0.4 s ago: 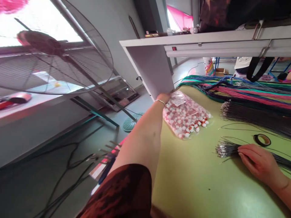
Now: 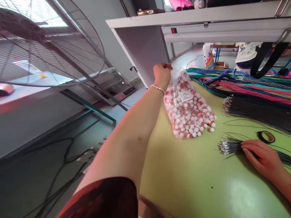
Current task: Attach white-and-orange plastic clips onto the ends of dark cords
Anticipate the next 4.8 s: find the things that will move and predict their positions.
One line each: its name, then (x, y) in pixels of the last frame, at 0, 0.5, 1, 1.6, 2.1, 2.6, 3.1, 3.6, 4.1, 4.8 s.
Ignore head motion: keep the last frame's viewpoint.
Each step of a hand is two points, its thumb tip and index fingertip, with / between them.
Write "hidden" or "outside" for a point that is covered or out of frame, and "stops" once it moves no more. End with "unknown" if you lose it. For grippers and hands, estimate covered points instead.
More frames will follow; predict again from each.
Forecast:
white-and-orange plastic clip: hidden hidden hidden (232, 151) (236, 157) (237, 159) (235, 160) (237, 163) (238, 165) outside
single dark cord: hidden hidden hidden hidden (244, 160) (246, 161) (246, 164) (242, 165) (243, 165) (263, 194)
left hand: (169, 66)/(172, 68) (175, 84)/(174, 84) (204, 133)/(203, 140) (234, 153)/(231, 146) (237, 158)/(236, 150) (239, 161)/(237, 155) (239, 161)/(235, 155) (244, 167)/(238, 161) (244, 168)/(239, 162) (237, 165)/(241, 169)
right hand: (245, 151)/(242, 149) (244, 151)/(238, 148) (232, 159)/(231, 158) (248, 158)/(246, 160) (247, 158)/(245, 161) (251, 159)/(248, 163) (248, 163)/(245, 165) (242, 164)/(242, 169) (243, 166)/(243, 168) (240, 151)/(240, 150)

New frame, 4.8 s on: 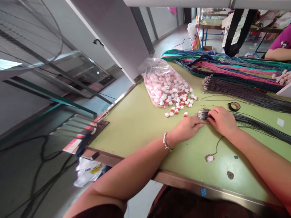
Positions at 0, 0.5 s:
left hand: (203, 125)/(207, 128) (191, 106)/(193, 108)

